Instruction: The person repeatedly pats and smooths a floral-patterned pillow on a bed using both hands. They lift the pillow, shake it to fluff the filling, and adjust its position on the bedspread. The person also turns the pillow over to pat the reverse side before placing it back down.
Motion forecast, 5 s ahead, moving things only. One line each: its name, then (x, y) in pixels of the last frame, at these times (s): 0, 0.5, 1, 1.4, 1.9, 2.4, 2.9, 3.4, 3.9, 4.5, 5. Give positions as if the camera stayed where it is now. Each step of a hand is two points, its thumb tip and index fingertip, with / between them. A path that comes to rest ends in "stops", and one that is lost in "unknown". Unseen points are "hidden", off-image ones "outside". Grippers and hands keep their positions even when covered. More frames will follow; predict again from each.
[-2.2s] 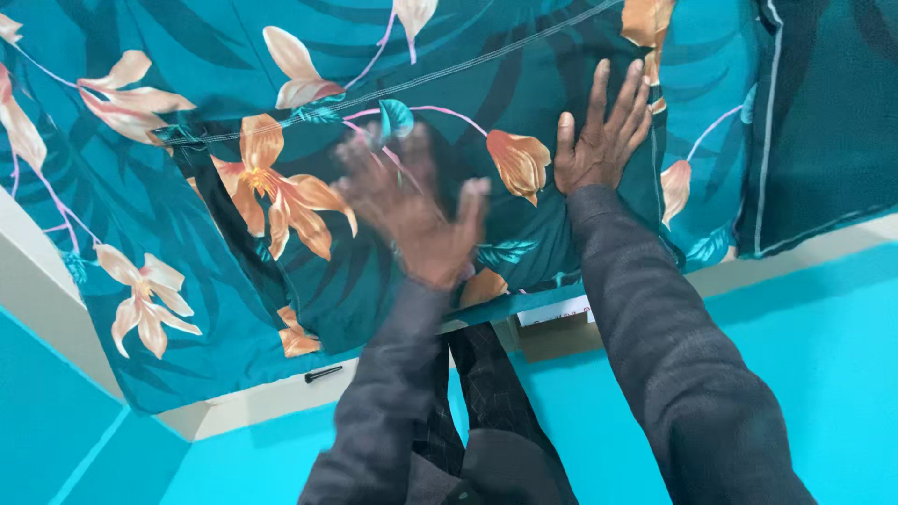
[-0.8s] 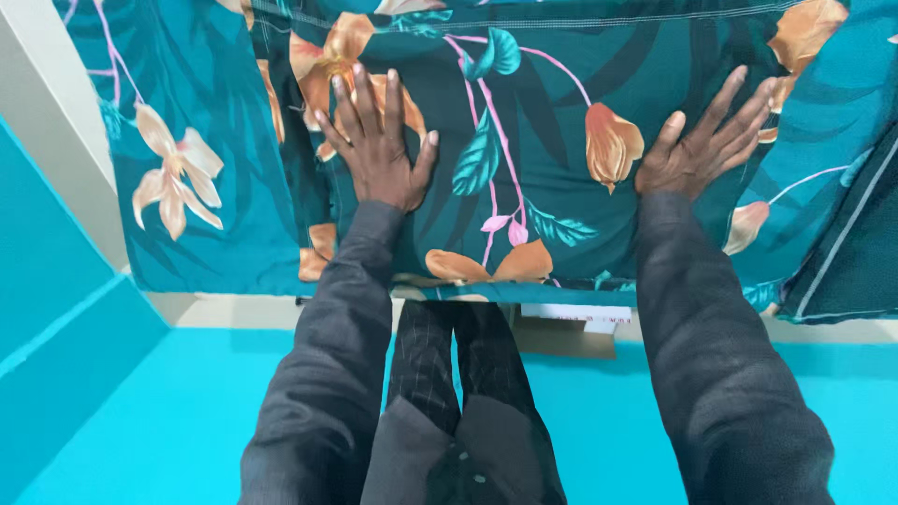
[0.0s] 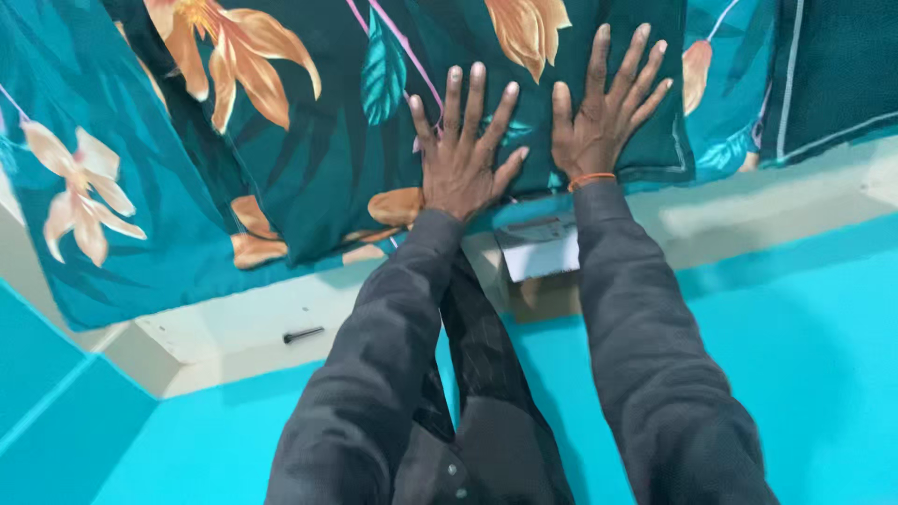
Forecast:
left hand: (531, 147)/(518, 79) (441, 199)/(415, 136) (381, 214)/(332, 169) (368, 218)/(316, 179) (360, 214)/(298, 182) (341, 217)/(278, 189) (334, 218)/(274, 190) (339, 218)/(277, 188) (344, 218)/(284, 187) (350, 217)/(295, 184) (326, 220)/(282, 191)
right hand: (561, 87)/(607, 36) (562, 85)/(609, 33) (574, 89)/(619, 34) (574, 87)/(620, 28) (444, 140)/(478, 74) outside outside (383, 6)/outside (259, 92)/(258, 11) (180, 173)/(158, 100) (351, 194)/(354, 143)

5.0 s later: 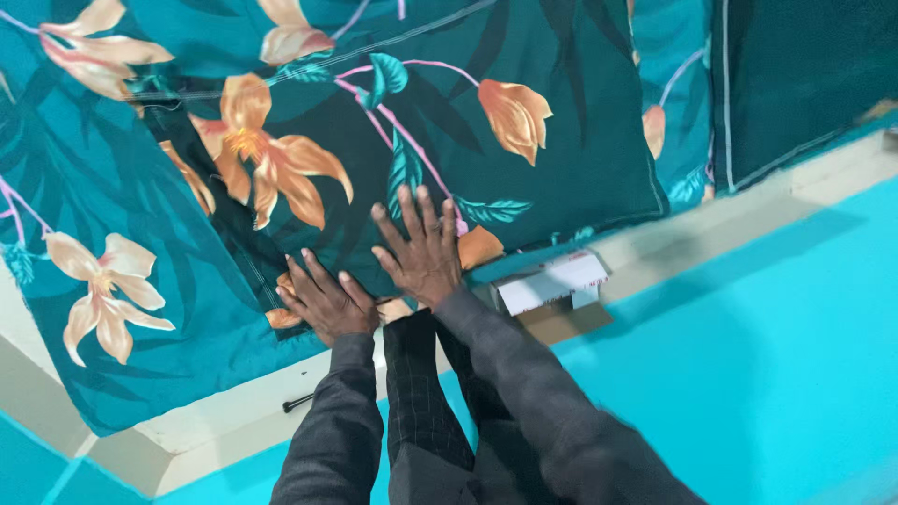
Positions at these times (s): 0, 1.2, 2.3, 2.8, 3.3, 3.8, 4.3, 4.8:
dark teal floral pillow: (414, 157) (414, 157) (392, 118) (493, 111) (587, 111) (676, 209) (521, 417) outside
left hand: (343, 275)/(300, 253) (336, 293)/(297, 271) (278, 262)/(283, 284) (537, 435)/(548, 396) unknown
right hand: (370, 247)/(372, 202) (469, 191)/(498, 149) (462, 337)/(464, 281) (655, 400)/(633, 395) outside outside outside outside

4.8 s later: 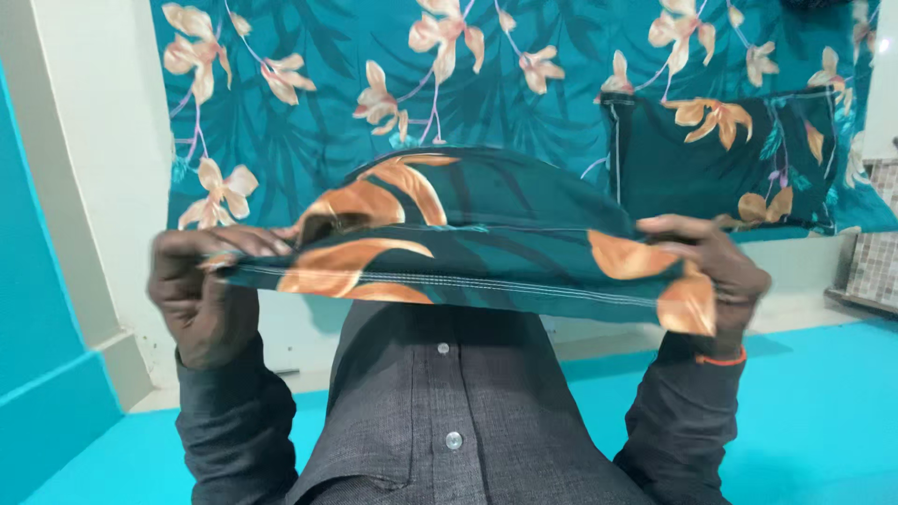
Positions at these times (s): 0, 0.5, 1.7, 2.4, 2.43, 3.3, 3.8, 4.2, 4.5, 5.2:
dark teal floral pillow: (463, 224) (453, 249) (464, 249) (461, 242) (460, 243) (462, 234) (467, 231) (465, 230) (465, 233) (465, 239)
left hand: (229, 265)/(233, 258) (248, 331)/(272, 320) (345, 314)/(358, 295) (332, 294)/(347, 269) (333, 293)/(348, 269) (390, 380)/(432, 335) (420, 333)/(453, 283) (394, 325)/(420, 286) (369, 342)/(385, 309) (299, 320)/(300, 260)
right hand: (651, 286)/(659, 238) (622, 370)/(607, 348) (616, 307)/(612, 293) (593, 287)/(593, 271) (601, 285)/(600, 271) (615, 361)/(592, 327) (610, 319)/(583, 290) (608, 315)/(611, 292) (623, 333)/(601, 305) (603, 324)/(647, 265)

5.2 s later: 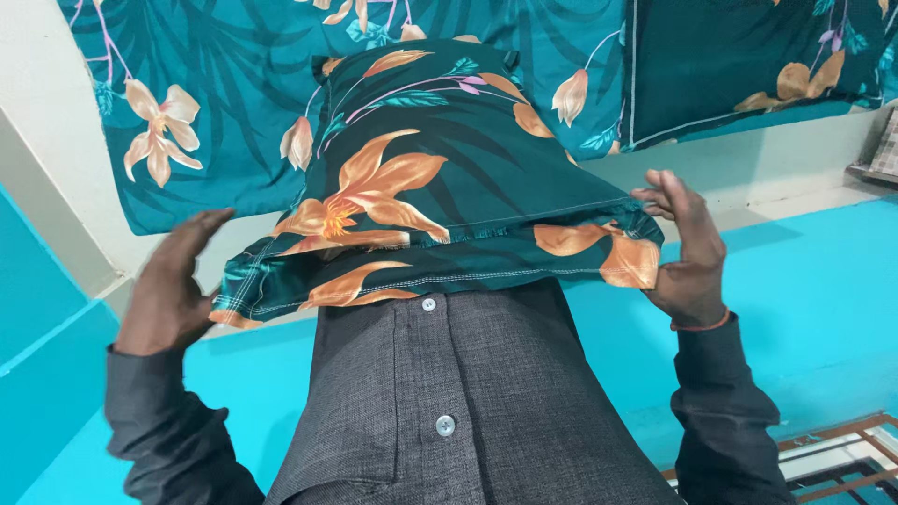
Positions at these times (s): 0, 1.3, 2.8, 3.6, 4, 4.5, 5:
dark teal floral pillow: (438, 161) (432, 163) (425, 170) (699, 76) (530, 55) (415, 106) (404, 103)
left hand: (244, 279)/(230, 209) (268, 263)/(260, 224) (204, 235)/(180, 207) (460, 270)/(486, 244) (414, 248)/(426, 224) (356, 251)/(365, 242) (283, 251)/(292, 250)
right hand: (604, 253)/(661, 177) (610, 230)/(619, 201) (706, 191)/(732, 163) outside outside outside (389, 207)/(387, 188)

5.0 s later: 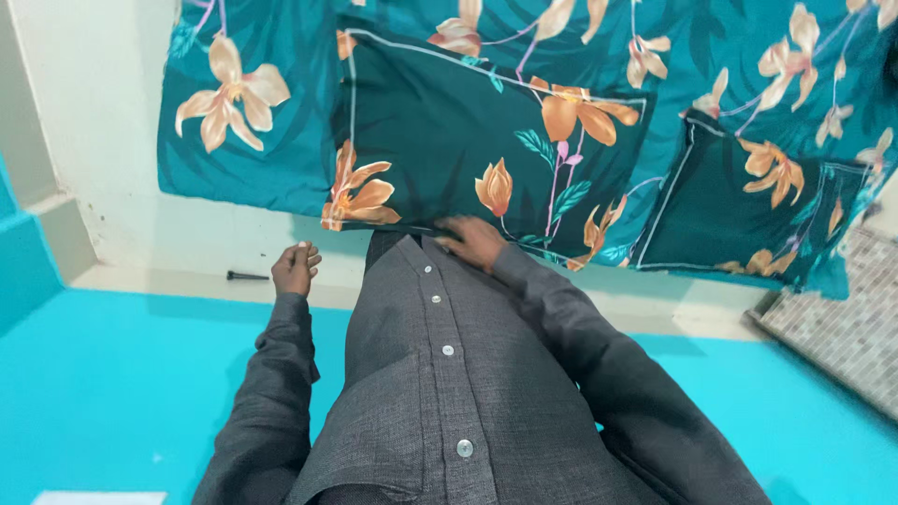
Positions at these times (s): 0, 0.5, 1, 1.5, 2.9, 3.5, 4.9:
dark teal floral pillow: (480, 147) (504, 155) (523, 146) (528, 140) (533, 147) stops
left hand: (303, 241)/(311, 241) (422, 162)/(416, 146) (523, 212)/(528, 163) (522, 206)/(524, 158) (540, 181)/(546, 138) (481, 159)/(464, 111) (601, 228)/(592, 214)
right hand: (439, 244)/(440, 223) (609, 256)/(621, 250) (591, 218)/(606, 225) (587, 216)/(618, 209) (573, 177)/(609, 164) (569, 173)/(605, 160) (644, 352)/(644, 347)

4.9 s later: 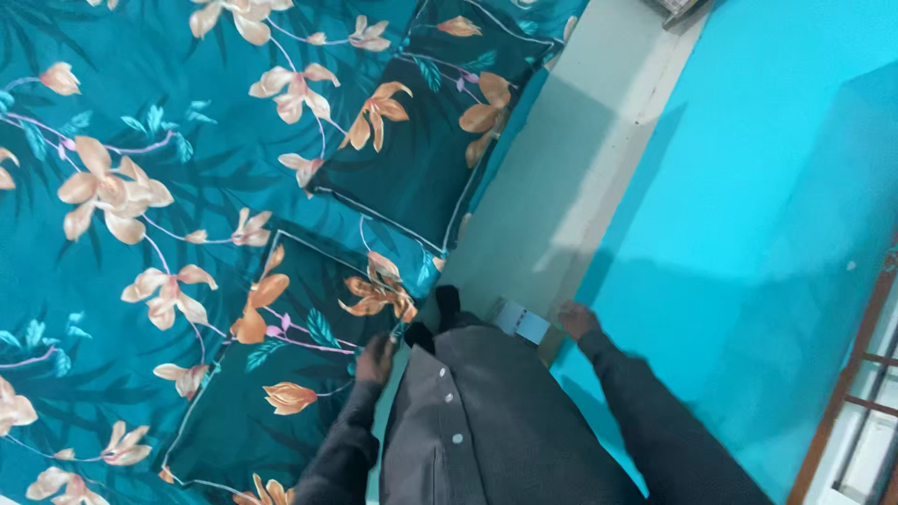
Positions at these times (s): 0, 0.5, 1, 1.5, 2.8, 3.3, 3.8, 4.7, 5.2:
dark teal floral pillow: (428, 126) (428, 126) (475, 131) (466, 120) (479, 194) (471, 179) (505, 222) (472, 307) (460, 363)
left hand: (394, 339)/(389, 335) (435, 284)/(429, 280) (446, 264)/(437, 291) (465, 267)/(438, 288) (331, 325)/(318, 286) (360, 275)/(353, 266) (444, 339)/(436, 331) (428, 467)/(434, 452) (448, 420)/(437, 395)
right hand: (549, 307)/(553, 297) (572, 301)/(570, 302) (579, 136)/(583, 121) (525, 124)/(527, 122) (610, 222)/(579, 227) (646, 48)/(645, 54) (656, 148)/(631, 152) (520, 226)/(477, 225) (485, 332)/(447, 330)

